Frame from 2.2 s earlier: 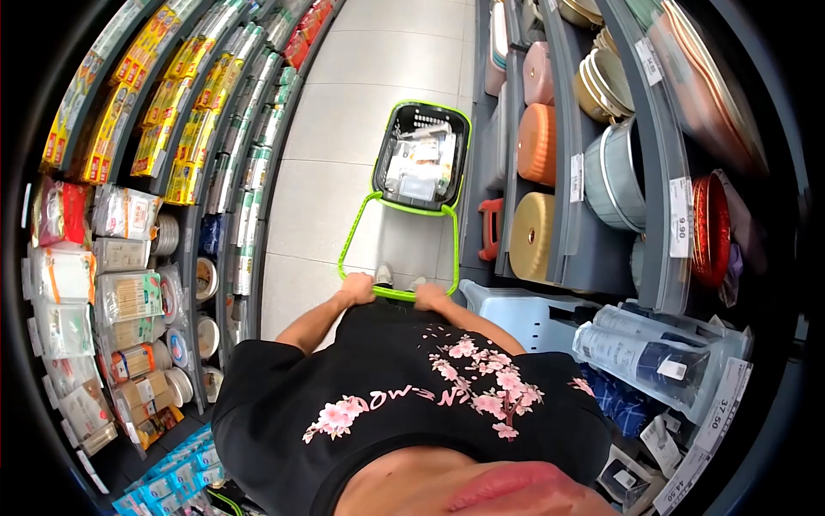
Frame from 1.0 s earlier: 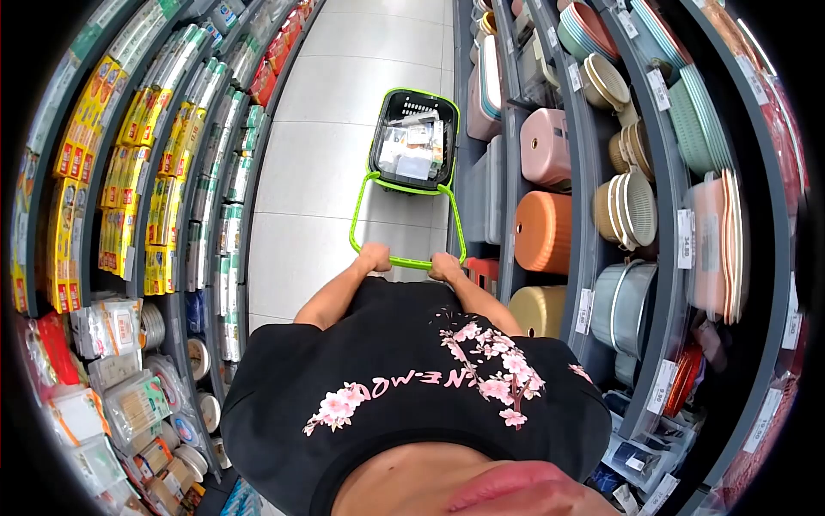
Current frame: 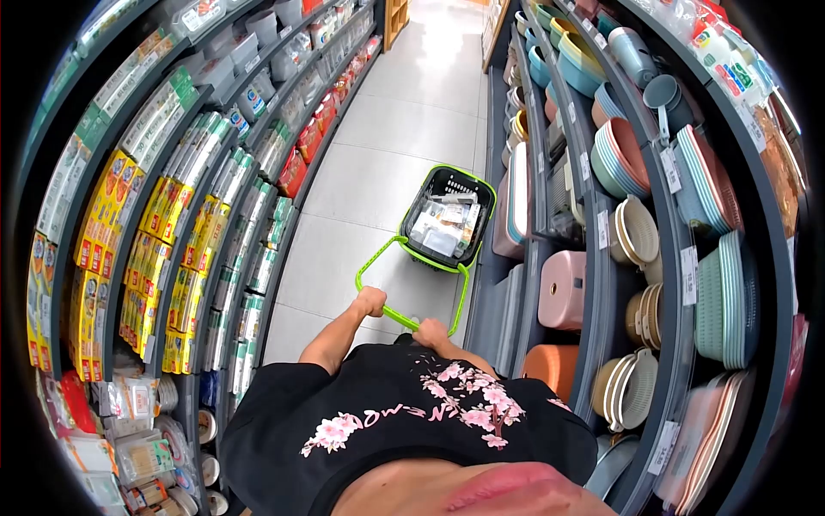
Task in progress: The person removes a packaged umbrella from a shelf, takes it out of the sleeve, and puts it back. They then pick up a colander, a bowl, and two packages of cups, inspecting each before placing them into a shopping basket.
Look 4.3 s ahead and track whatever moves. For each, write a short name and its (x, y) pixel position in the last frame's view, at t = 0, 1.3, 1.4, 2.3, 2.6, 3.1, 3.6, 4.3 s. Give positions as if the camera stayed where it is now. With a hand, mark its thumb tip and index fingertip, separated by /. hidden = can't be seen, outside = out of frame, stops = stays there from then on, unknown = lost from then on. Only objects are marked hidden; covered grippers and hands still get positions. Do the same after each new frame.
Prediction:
black shopping basket with green handle: (447, 218) (419, 203) (424, 199) (472, 180) (489, 158) stops
white and beige colander bowl: (635, 231) (635, 231) (635, 231) (635, 231) (635, 231) (632, 237) (636, 233) (619, 217)
left hand: (377, 310)/(374, 307) (366, 310)/(364, 307) (375, 307)/(372, 303) (424, 248)/(410, 244) (485, 219)/(477, 216) (621, 218)/(640, 198) (625, 218)/(643, 195) (597, 207)/(614, 182)
right hand: (420, 332)/(424, 330) (412, 322)/(416, 322) (422, 317)/(425, 318) (484, 257)/(489, 251) (574, 238)/(578, 238) (628, 237)/(655, 247) (632, 234)/(655, 242) (606, 225)/(626, 234)

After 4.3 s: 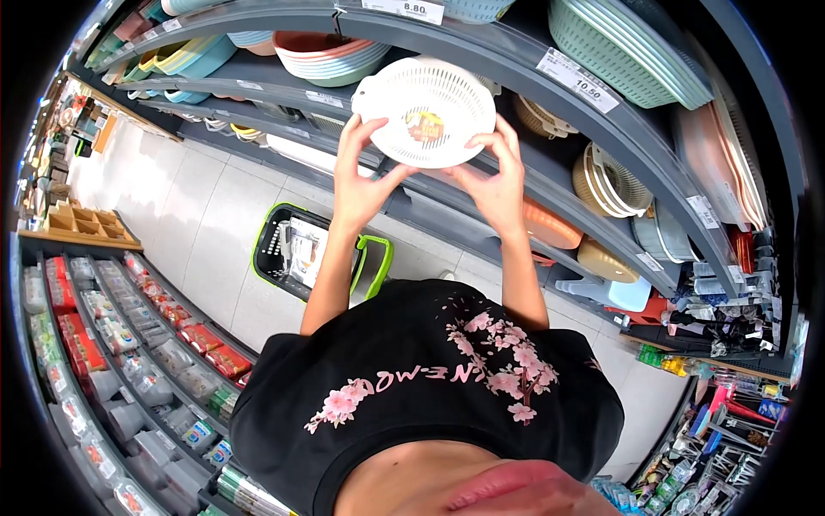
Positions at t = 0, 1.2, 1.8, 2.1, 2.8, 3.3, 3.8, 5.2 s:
black shopping basket with green handle: (302, 252) (302, 252) (302, 252) (302, 252) (302, 252) (302, 252) (302, 252) (238, 276)
white and beige colander bowl: (424, 114) (394, 226) (428, 236) (436, 199) (322, 259) (320, 279) (199, 214) (199, 214)
left hand: (413, 169)/(386, 124) (377, 173)/(370, 174) (412, 189)/(402, 197) (418, 223)/(386, 226) (308, 280)/(310, 274) (310, 295)/(312, 294) (296, 287)/(297, 288) (345, 326)/(349, 338)
right hand: (445, 169)/(471, 146) (452, 190)/(420, 222) (485, 212)/(464, 236) (479, 271)/(498, 233) (341, 256)/(331, 251) (328, 268)/(329, 263) (304, 265)/(306, 259) (376, 309)/(373, 304)

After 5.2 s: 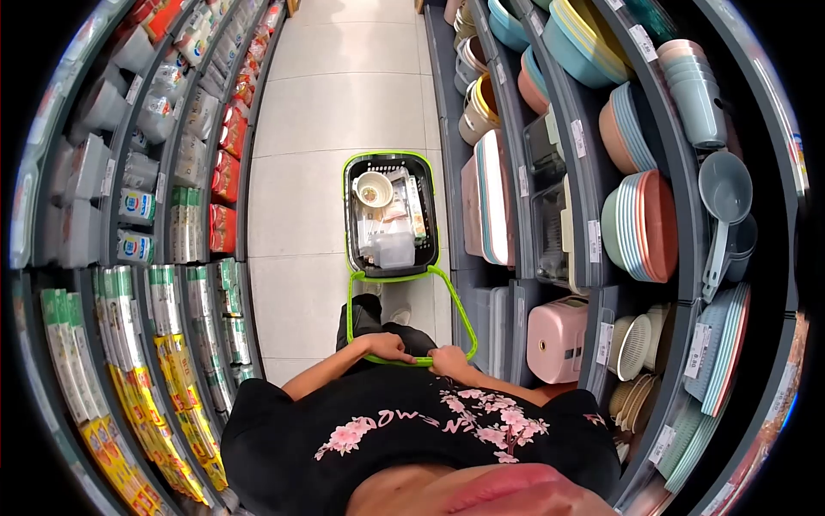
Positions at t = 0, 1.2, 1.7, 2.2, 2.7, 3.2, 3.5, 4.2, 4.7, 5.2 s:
black shopping basket with green handle: (391, 214) (386, 114) (382, 80) (392, 45) (396, 28) (378, 5) outside outside outside outside
left hand: (416, 365)/(393, 362) (396, 248)/(392, 244) (377, 197)/(375, 195) (385, 141)/(380, 141) (383, 111)/(378, 111) (368, 71)/(363, 72) (354, 55)/(350, 55) (361, 30)/(354, 31) (377, 3)/(374, 3) outside
right hand: (431, 367)/(431, 360) (424, 247)/(428, 243) (402, 199)/(407, 196) (408, 142)/(411, 142) (406, 113)/(407, 114) (385, 72)/(389, 74) (373, 58)/(377, 62) (380, 29)/(382, 34) (393, 4)/(398, 7) outside/(400, 0)

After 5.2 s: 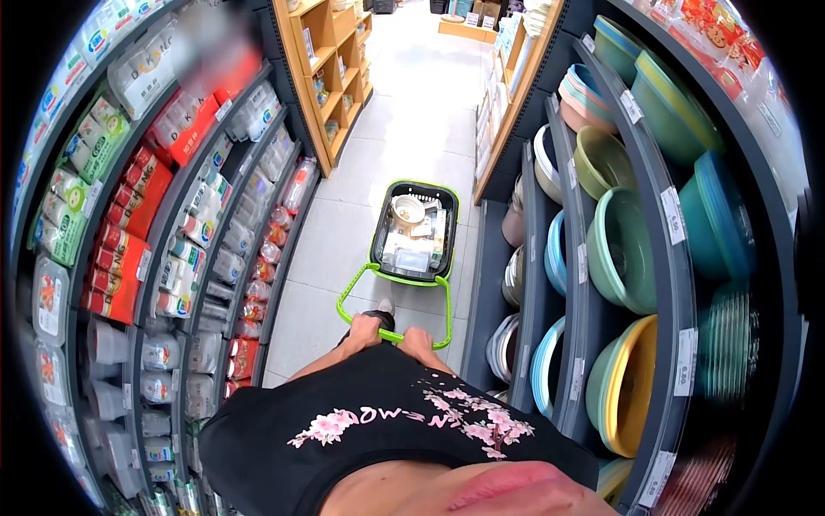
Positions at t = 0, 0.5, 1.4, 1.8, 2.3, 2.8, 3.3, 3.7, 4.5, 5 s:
black shopping basket with green handle: (415, 231) (419, 213) (424, 183) (424, 186) (425, 183) (417, 187) stops
translucent yellow-green basin: (603, 163) (603, 163) (603, 163) (603, 163) (603, 163) (603, 163) (608, 163) (592, 140) (481, 120) (482, 154)
left hand: (378, 335)/(374, 331) (392, 310)/(391, 306) (414, 236)/(405, 234) (417, 235)/(404, 234) (421, 231)/(408, 232) (515, 175)/(511, 176) (581, 159)/(584, 143) (572, 136)/(571, 120) (422, 96)/(426, 75) (425, 93)/(433, 87)
right hand: (401, 344)/(407, 341) (413, 318)/(418, 317) (423, 241)/(430, 241) (429, 240)/(434, 235) (447, 220)/(450, 221) (568, 163)/(587, 158) (585, 172)/(606, 173) (573, 161)/(596, 161) (502, 136)/(516, 126) (533, 134)/(517, 141)

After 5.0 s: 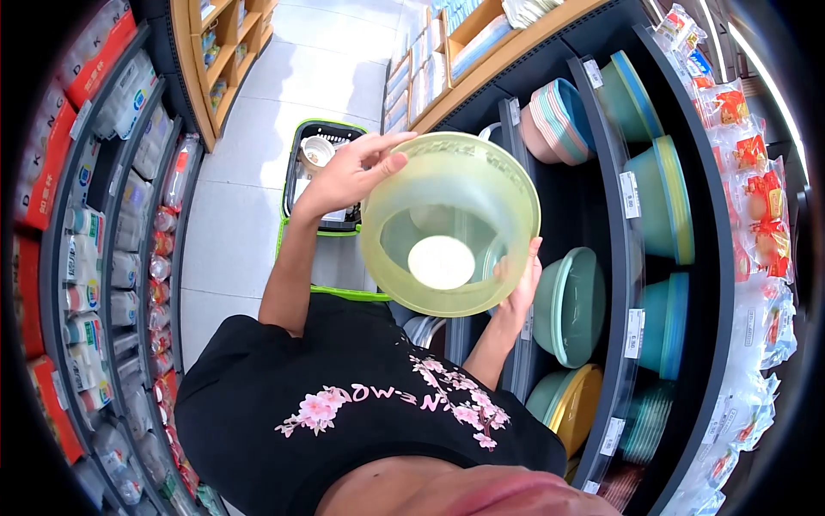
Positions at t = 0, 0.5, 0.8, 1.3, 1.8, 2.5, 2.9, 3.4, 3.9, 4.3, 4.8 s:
translucent yellow-green basin: (450, 224) (444, 193) (458, 165) (423, 199) (432, 204) (463, 171) (460, 173) (445, 190) (434, 161) (398, 139) (405, 139)
left hand: (407, 166)/(412, 139) (351, 116)/(374, 128) (349, 113)/(370, 124) (344, 111)/(358, 123) (323, 109)/(362, 105) (365, 129)/(376, 121) (384, 147)/(390, 130) (374, 139)/(371, 139) (370, 138)/(373, 136) (392, 182)/(406, 164) (445, 201)/(459, 184)
right hand: (539, 244)/(514, 243) (515, 240)/(506, 220) (499, 230)/(494, 219) (523, 239)/(494, 239) (516, 247)/(521, 218) (531, 248)/(535, 234) (520, 237)/(516, 242) (525, 240)/(515, 246) (475, 269)/(495, 230) (405, 273)/(438, 216) (399, 263)/(422, 224)

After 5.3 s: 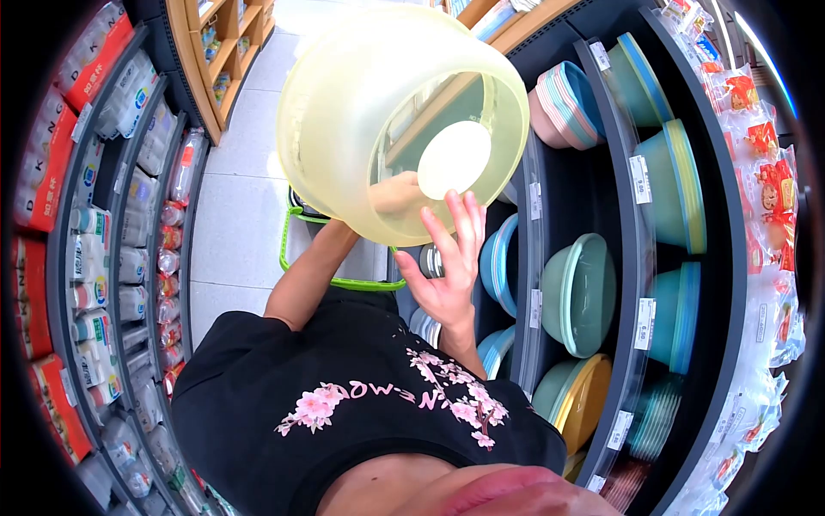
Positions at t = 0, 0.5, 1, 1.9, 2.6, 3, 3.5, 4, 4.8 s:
translucent yellow-green basin: (402, 124) (400, 129) (412, 132) (449, 135) (464, 139) (484, 158) (569, 175) (579, 189) (575, 190)
left hand: (440, 189)/(456, 182) (431, 190)/(451, 181) (411, 173)/(418, 168) (350, 108)/(349, 93) (360, 125)/(360, 97) (432, 152)/(427, 107) (569, 152)/(565, 132) (599, 166)/(596, 149) (424, 225)/(416, 220)
right hand: (396, 255)/(418, 213) (395, 263)/(418, 220) (469, 277)/(451, 216) (509, 232)/(515, 201) (500, 243)/(526, 213) (508, 241)/(528, 219) (573, 228)/(577, 223) (584, 225)/(572, 220) (451, 222)/(451, 214)

